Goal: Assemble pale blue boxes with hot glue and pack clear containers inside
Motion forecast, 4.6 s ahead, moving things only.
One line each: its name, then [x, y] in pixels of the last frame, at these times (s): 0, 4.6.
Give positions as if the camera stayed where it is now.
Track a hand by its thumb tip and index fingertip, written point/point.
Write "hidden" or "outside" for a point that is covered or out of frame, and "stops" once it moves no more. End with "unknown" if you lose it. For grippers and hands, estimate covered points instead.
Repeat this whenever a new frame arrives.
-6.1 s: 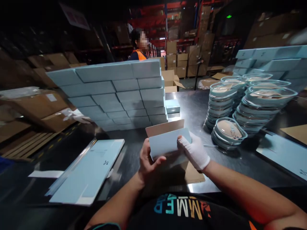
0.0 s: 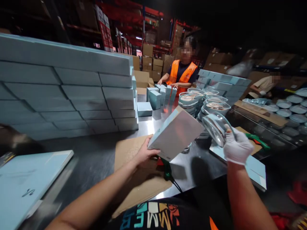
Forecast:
pale blue cardboard box: [176, 133] [142, 160]
left hand: [161, 151]/[158, 137] [133, 161]/[130, 150]

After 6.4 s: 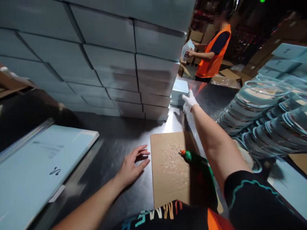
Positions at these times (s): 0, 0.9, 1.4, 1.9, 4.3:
pale blue cardboard box: [194, 103] [184, 98] [184, 108] stops
pale blue cardboard box: [41, 172] [41, 172] [41, 172] [41, 172] [161, 163]
left hand: [148, 158]/[146, 147] [147, 156]/[147, 149] [143, 159]/[141, 151] [173, 226]/[177, 194] [165, 213]/[150, 164]

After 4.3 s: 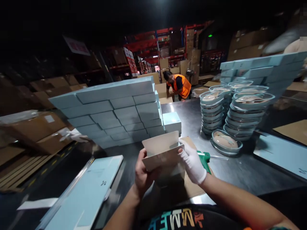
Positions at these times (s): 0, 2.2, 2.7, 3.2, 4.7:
green hot glue gun: [204, 159] [196, 151] [197, 162] [216, 188] [216, 188]
pale blue cardboard box: [163, 160] [169, 157] [170, 164] [171, 170] [163, 150]
left hand: [161, 169]/[151, 150] [167, 161]/[160, 151] unknown
right hand: [176, 146]/[171, 143] [192, 159]/[195, 158] [197, 152]/[201, 161] [182, 165]/[182, 146] [238, 141]/[232, 139]

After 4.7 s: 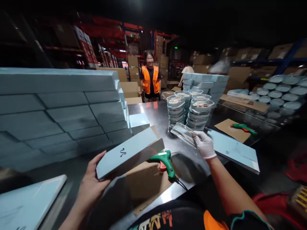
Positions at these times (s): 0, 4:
pale blue cardboard box: [130, 153] [129, 171]
left hand: [113, 169]/[103, 152] [119, 173]/[117, 165]
right hand: [193, 136]/[190, 134] [134, 161]/[137, 151]

